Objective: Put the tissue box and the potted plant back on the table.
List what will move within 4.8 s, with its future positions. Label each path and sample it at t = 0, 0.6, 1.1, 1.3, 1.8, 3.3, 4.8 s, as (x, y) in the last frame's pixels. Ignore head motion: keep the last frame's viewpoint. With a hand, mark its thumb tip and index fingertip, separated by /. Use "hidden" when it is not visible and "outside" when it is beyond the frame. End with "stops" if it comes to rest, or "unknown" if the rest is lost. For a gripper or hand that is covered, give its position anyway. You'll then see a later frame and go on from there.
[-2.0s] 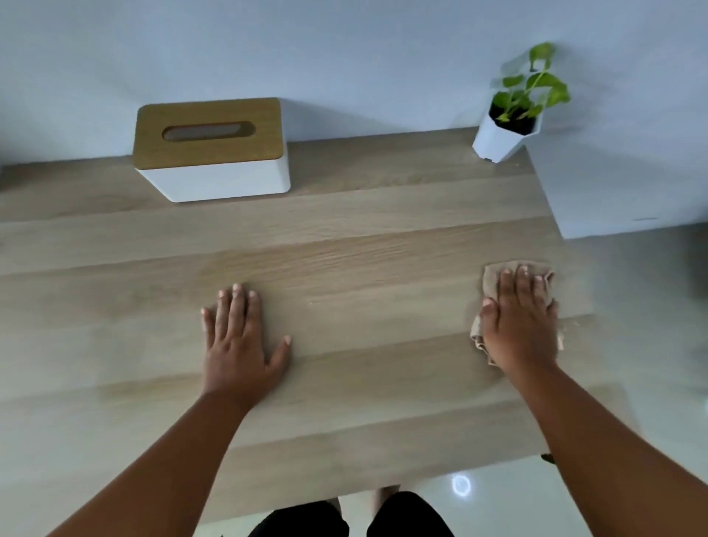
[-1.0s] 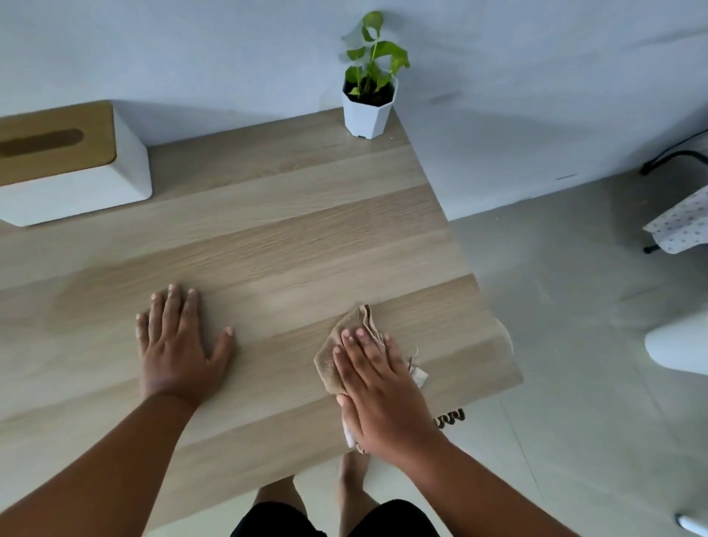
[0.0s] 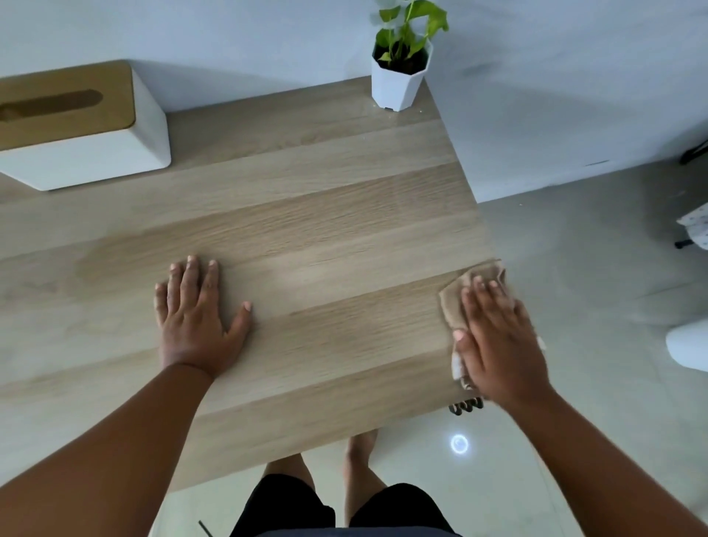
beige cleaning cloth: (485, 319) (433, 347) (402, 199) (371, 210) (412, 163) (339, 156) (425, 256)
right hand: (463, 333)/(469, 294) (420, 365)/(420, 321) (372, 187)/(384, 159) (343, 213)/(348, 184) (374, 144)/(397, 128) (302, 144)/(314, 119) (381, 246)/(394, 216)

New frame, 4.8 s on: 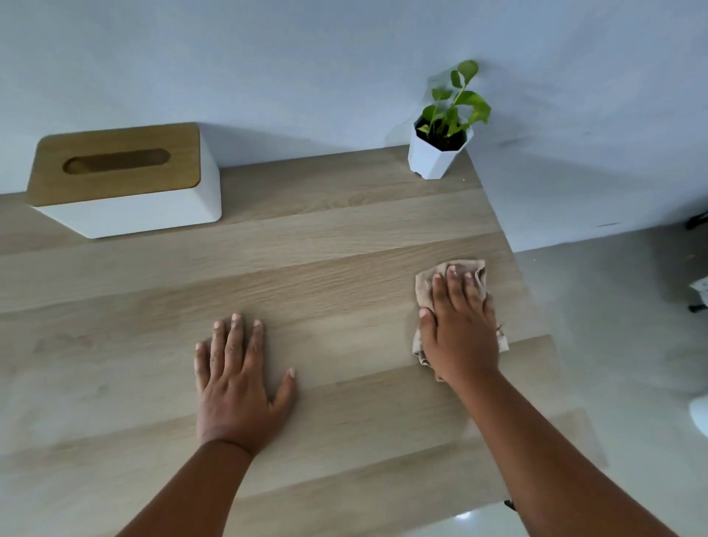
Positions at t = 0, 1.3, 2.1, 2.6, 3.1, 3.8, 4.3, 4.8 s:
beige cleaning cloth: (455, 314) (518, 393) (502, 421) (502, 421) (502, 421) (502, 421) hidden hidden
green plant in white pot: (439, 142) (439, 142) (439, 142) (439, 142) (442, 141) (419, 144) (359, 160) (269, 165)
left hand: (286, 371)/(250, 326) (287, 373)/(254, 326) (263, 342)/(231, 297) (253, 305)/(221, 269) (257, 305)/(223, 266) (254, 306)/(220, 270) (248, 309)/(221, 273) (183, 350)/(156, 304)
right hand: (429, 313)/(440, 282) (512, 435)/(509, 385) (424, 277)/(452, 243) (429, 184)/(482, 158) (419, 158)/(460, 134) (399, 164)/(444, 125) (338, 183)/(383, 146) (251, 191)/(288, 150)

